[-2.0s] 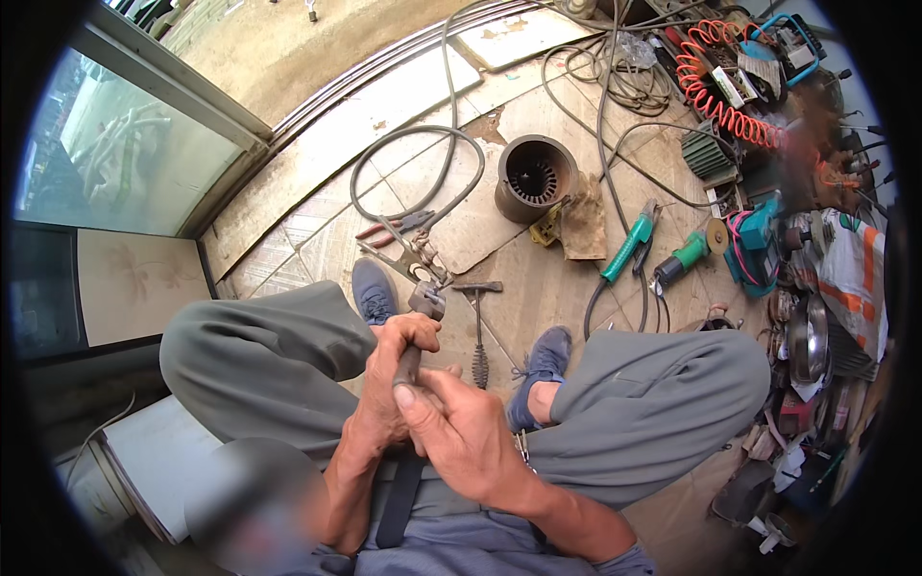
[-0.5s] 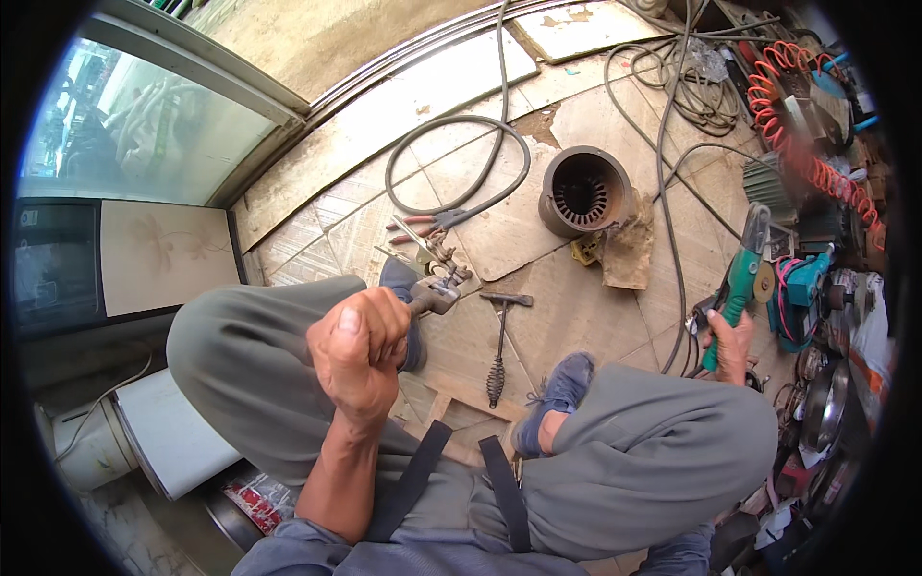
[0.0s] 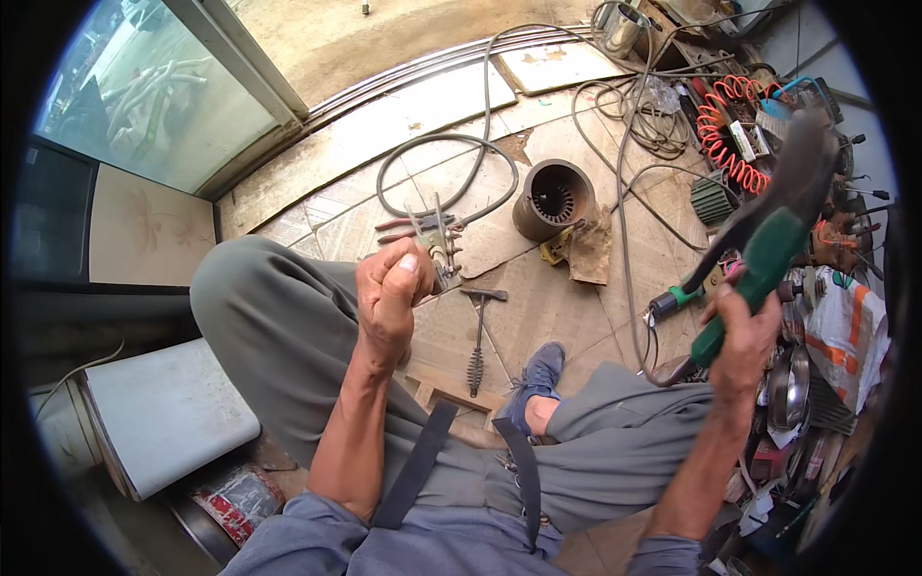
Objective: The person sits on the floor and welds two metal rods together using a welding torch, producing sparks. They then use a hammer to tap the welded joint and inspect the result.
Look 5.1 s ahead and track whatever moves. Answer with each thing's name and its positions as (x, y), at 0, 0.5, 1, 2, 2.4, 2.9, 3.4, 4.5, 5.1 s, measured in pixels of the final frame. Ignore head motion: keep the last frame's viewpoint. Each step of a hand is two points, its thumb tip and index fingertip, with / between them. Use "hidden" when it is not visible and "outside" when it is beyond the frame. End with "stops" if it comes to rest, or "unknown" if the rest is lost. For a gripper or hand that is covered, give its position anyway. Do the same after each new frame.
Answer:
long metal rod with socket joint: (435, 279) (417, 285) (420, 304) stops
green and black welding electrode holder: (766, 242) (534, 357) (583, 367) (518, 378) (525, 367) (527, 364) (527, 362) (521, 366) (521, 371)
left hand: (412, 256)/(405, 294) (384, 278)/(393, 318) (426, 379)/(424, 393) (441, 383)/(437, 395) (468, 397)/(457, 398) (464, 382)/(456, 393) (467, 383)/(458, 393) (469, 383)/(460, 393) (469, 392)/(456, 395)
right hand: (727, 284)/(729, 278) (507, 394)/(516, 382) (548, 382)/(565, 379) (517, 387)/(524, 385) (510, 387)/(510, 385) (510, 386)/(514, 386) (509, 387)/(513, 388) (507, 388)/(512, 390) (516, 390)/(523, 391)

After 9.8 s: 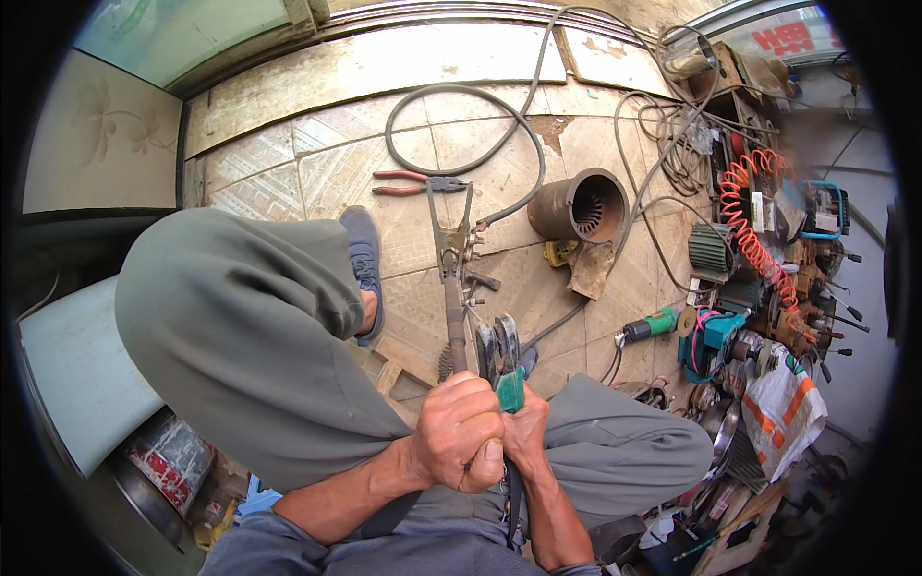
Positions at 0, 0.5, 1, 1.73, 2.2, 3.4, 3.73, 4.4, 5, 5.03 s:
green and black welding electrode holder: (504, 370) (502, 370) (502, 370) (503, 371) (502, 371) (527, 370) (496, 376) (492, 370) stops
left hand: (502, 439)/(481, 439) (503, 439)/(483, 439) (502, 440)/(484, 438) (502, 439)/(485, 437) (504, 440)/(487, 438) (472, 420)/(456, 426) (476, 427)/(460, 431) stops
right hand: (494, 395)/(499, 397) (495, 394)/(501, 397) (494, 394)/(501, 397) (495, 395)/(503, 398) (496, 395)/(502, 398) (516, 384)/(520, 378) (495, 393)/(498, 394) stops

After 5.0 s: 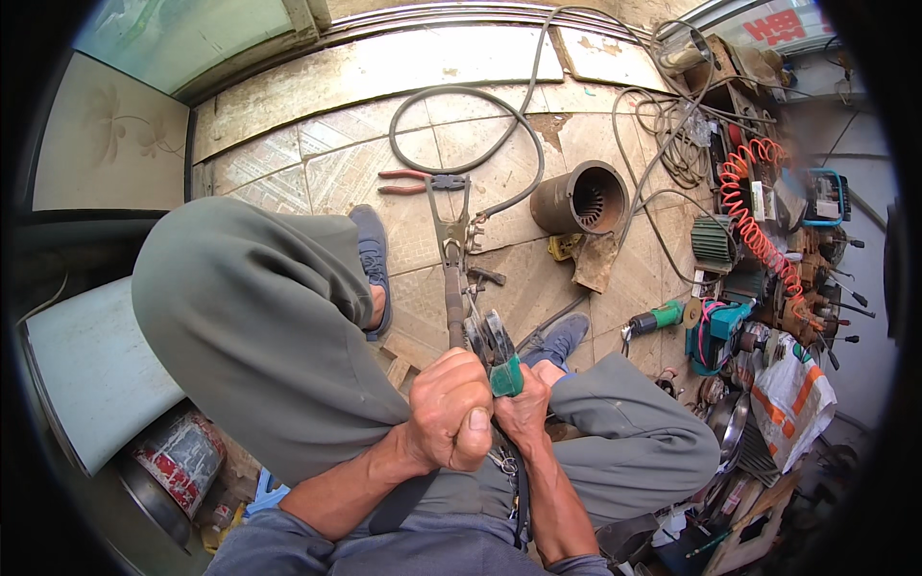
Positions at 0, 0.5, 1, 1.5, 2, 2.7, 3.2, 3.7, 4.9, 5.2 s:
long metal rod with socket joint: (454, 302) (454, 302) (452, 303) (453, 302) (453, 302) (455, 325) (456, 330) (455, 306) (438, 310) (447, 329)
green and black welding electrode holder: (500, 360) (510, 356) (522, 362) (506, 361) (505, 359) (505, 363) (506, 366) (538, 359) (528, 347) (537, 348)
left hand: (490, 408)/(475, 412) (489, 408)/(475, 411) (489, 408)/(475, 411) (492, 409)/(475, 412) (487, 404)/(473, 413) (489, 410)/(476, 411) (485, 407)/(482, 408) (487, 406)/(473, 413) (407, 362)/(419, 316) (434, 362)/(452, 361)
right hand: (500, 378)/(503, 380) (499, 378)/(503, 378) (505, 381)/(510, 385) (501, 384)/(504, 384) (498, 380)/(501, 380) (496, 385)/(496, 385) (493, 388)/(495, 383) (513, 375)/(513, 373) (512, 370)/(512, 363) (517, 368)/(521, 357)

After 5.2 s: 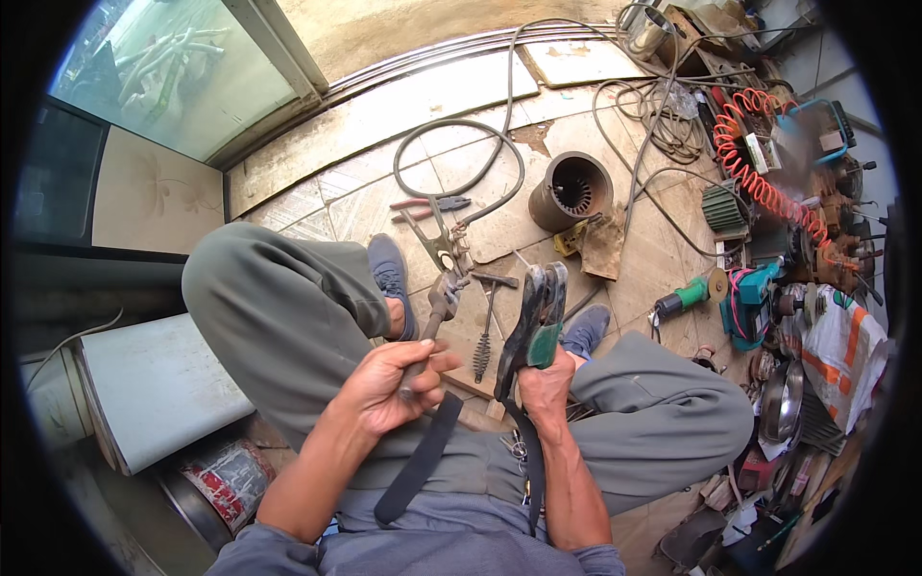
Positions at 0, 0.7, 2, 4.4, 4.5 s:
long metal rod with socket joint: (439, 310) (451, 291) stops
green and black welding electrode holder: (539, 330) (515, 335) (502, 329) (528, 321) (528, 321)
left hand: (430, 338)/(449, 339) (462, 352)/(469, 366) (471, 354)/(471, 373) stops
right hand: (523, 351)/(525, 341) (504, 357)/(506, 357) (496, 355)/(500, 355) (512, 348)/(513, 352) (512, 348)/(513, 352)

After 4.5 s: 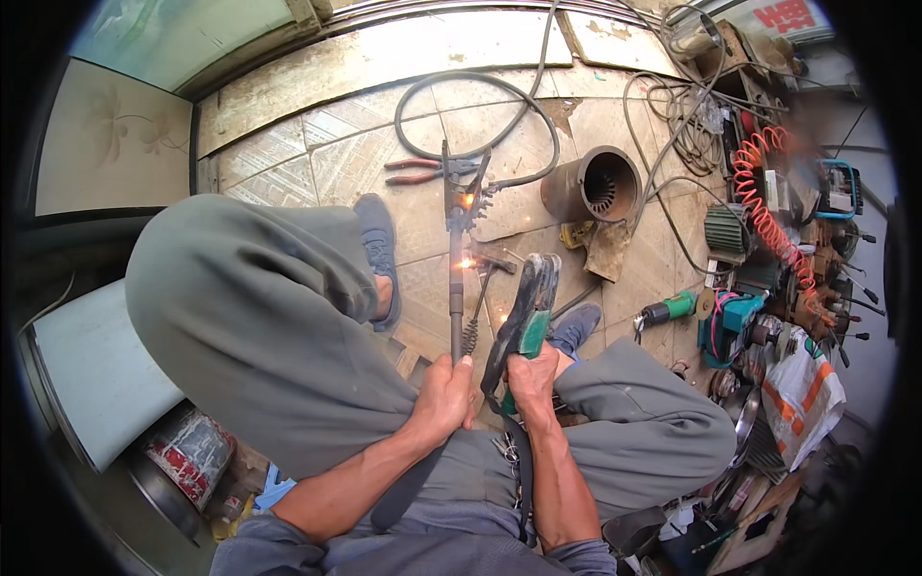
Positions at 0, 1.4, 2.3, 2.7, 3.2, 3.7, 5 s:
green and black welding electrode holder: (529, 320) (514, 337) (525, 339) (519, 348) (514, 350) (518, 341) (517, 328)
left hand: (468, 357)/(466, 376) (459, 355)/(470, 374) (457, 361)/(471, 381) (450, 363)/(465, 389) unknown
right hand: (508, 347)/(509, 351) (498, 349)/(499, 347) (507, 353)/(507, 355) (501, 363)/(504, 363) (494, 368)/(497, 365) (500, 359)/(500, 355) (497, 353)/(498, 349)

